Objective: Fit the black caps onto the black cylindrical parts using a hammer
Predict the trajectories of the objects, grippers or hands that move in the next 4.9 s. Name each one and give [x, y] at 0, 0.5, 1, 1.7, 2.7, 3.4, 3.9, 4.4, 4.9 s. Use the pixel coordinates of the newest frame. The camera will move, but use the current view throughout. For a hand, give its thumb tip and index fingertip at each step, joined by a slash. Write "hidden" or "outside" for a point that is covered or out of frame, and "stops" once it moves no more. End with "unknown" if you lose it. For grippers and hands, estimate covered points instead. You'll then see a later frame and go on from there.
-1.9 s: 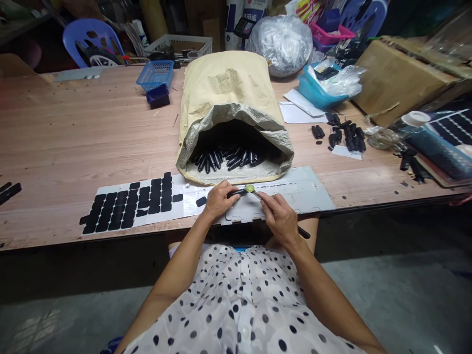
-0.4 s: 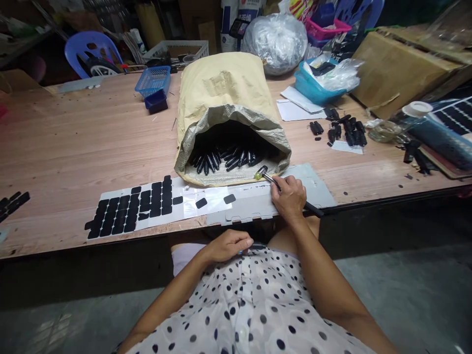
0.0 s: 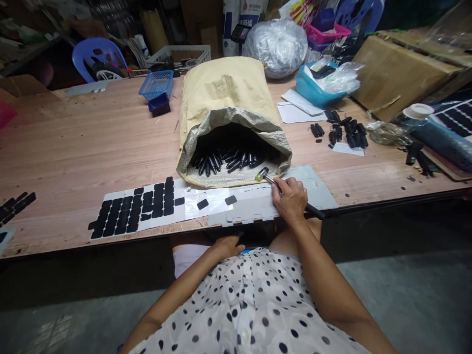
black cylindrical part: hidden [203, 170] [213, 183] [241, 196] [249, 197] [242, 194] stops
left hand: [245, 248]/[244, 237] [209, 172]/[207, 174] [213, 188]/[212, 184] [237, 200]/[240, 195] [230, 193]/[248, 189] [237, 196]/[239, 194] [240, 196]/[240, 194] stops

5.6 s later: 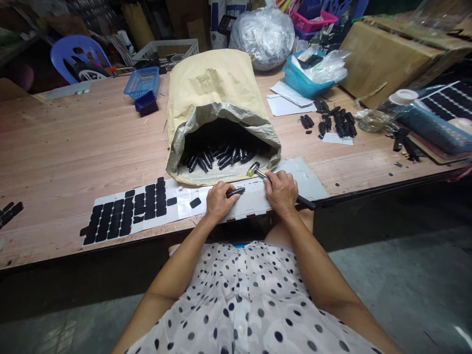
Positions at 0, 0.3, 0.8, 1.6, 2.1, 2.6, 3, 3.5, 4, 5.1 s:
small hammer with yellow tip and black handle: [280, 188] [280, 188] [280, 188] [280, 188] [280, 189] [273, 202] [263, 206] [262, 207] [272, 202] [273, 203]
right hand: [266, 179]/[264, 175] [266, 179]/[264, 175] [266, 179]/[263, 175] [266, 179]/[264, 175] [267, 179]/[264, 174] [263, 192]/[257, 188] [254, 197]/[248, 192] [253, 199]/[244, 192] [262, 194]/[254, 186] [263, 195]/[255, 186]

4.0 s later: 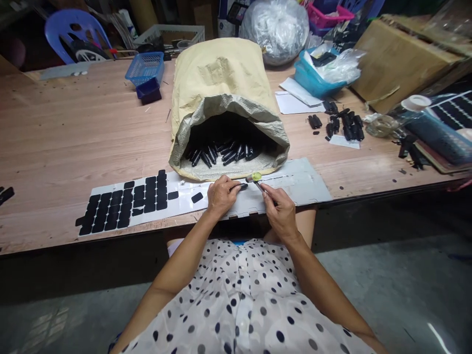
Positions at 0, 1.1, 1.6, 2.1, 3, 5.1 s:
small hammer with yellow tip and black handle: [275, 202] [276, 203] [278, 202] [288, 201] stops
black cylindrical part: [239, 188] [239, 189] [239, 189] [237, 191] [245, 209] hidden
left hand: [238, 186]/[242, 184] [236, 189]/[241, 187] [236, 189]/[241, 187] [233, 188]/[239, 192] [247, 212]/[249, 208] unknown
right hand: [264, 193]/[257, 184] [266, 194]/[258, 184] [267, 193]/[258, 184] [275, 192]/[268, 183] [245, 213]/[245, 212] [275, 190]/[273, 189]

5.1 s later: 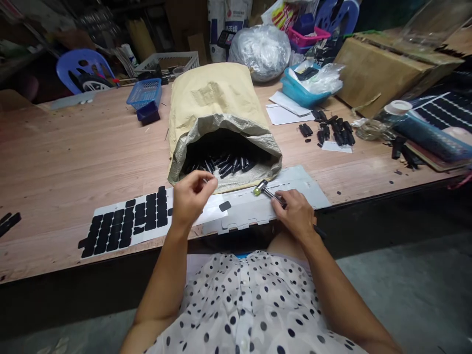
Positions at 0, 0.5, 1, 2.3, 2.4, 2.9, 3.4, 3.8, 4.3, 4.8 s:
small hammer with yellow tip and black handle: [288, 207] [285, 208] [286, 208] [262, 219] [262, 221] [285, 201] stops
black cylindrical part: hidden hidden [197, 170] [233, 198] [233, 198] [232, 196] [228, 193] [232, 198] hidden hidden
right hand: [274, 198]/[272, 197] [272, 198]/[272, 199] [274, 198]/[273, 197] [255, 211]/[245, 200] [256, 212]/[245, 201] [278, 193]/[269, 183] [271, 193]/[268, 183] stops

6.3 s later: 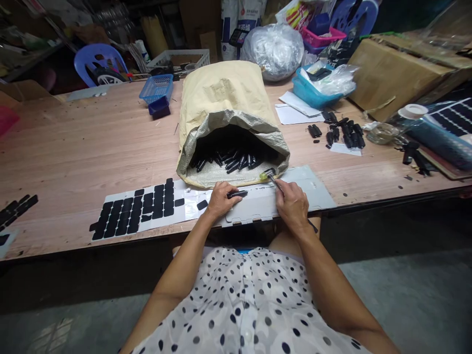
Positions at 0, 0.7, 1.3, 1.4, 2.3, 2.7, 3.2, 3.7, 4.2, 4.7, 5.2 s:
small hammer with yellow tip and black handle: [289, 200] [263, 210] [270, 212] [277, 206] [287, 197] [286, 196] [286, 196] [285, 196] [286, 196] [280, 202] [265, 213]
black cylindrical part: hidden hidden hidden hidden hidden hidden [201, 165] [223, 179] [241, 195] stops
left hand: [239, 197]/[239, 193] [239, 198]/[240, 197] [239, 198]/[240, 194] [239, 198]/[240, 194] [239, 196]/[238, 208] [245, 241]/[247, 239] [206, 168]/[207, 168] [222, 182]/[222, 180] [238, 199]/[239, 195] stops
right hand: [277, 189]/[272, 181] [252, 205]/[242, 195] [260, 203]/[250, 193] [265, 198]/[256, 187] [275, 187]/[271, 178] [275, 187]/[270, 178] [273, 188]/[269, 178] [273, 188]/[268, 178] [273, 187]/[269, 178] [269, 195]/[261, 185] [254, 206]/[244, 197]

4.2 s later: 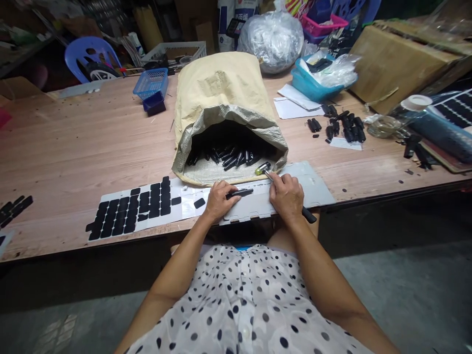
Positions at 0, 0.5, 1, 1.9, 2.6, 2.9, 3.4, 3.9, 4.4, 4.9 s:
small hammer with yellow tip and black handle: [285, 193] [279, 199] [263, 211] [269, 209] [285, 190] [284, 189] [284, 190] [283, 190] [283, 191] [275, 201]
black cylindrical part: [240, 193] [240, 192] [241, 191] [240, 191] [238, 187] [259, 229] hidden hidden hidden hidden
black cylindrical part: hidden hidden hidden hidden hidden hidden hidden [237, 157] [235, 193] [236, 190]
left hand: [236, 196]/[237, 192] [238, 195]/[238, 192] [238, 195]/[238, 194] [240, 194]/[240, 191] [233, 185]/[234, 197] [251, 227]/[251, 229] [253, 247]/[251, 245] [238, 162]/[235, 161] [236, 196]/[235, 193] [237, 195]/[238, 189]
right hand: [272, 184]/[268, 175] [267, 192]/[260, 182] [253, 204]/[242, 194] [260, 202]/[249, 193] [273, 180]/[268, 173] [273, 181]/[268, 173] [271, 182]/[267, 173] [271, 182]/[266, 173] [272, 180]/[267, 173] [263, 193]/[255, 184]

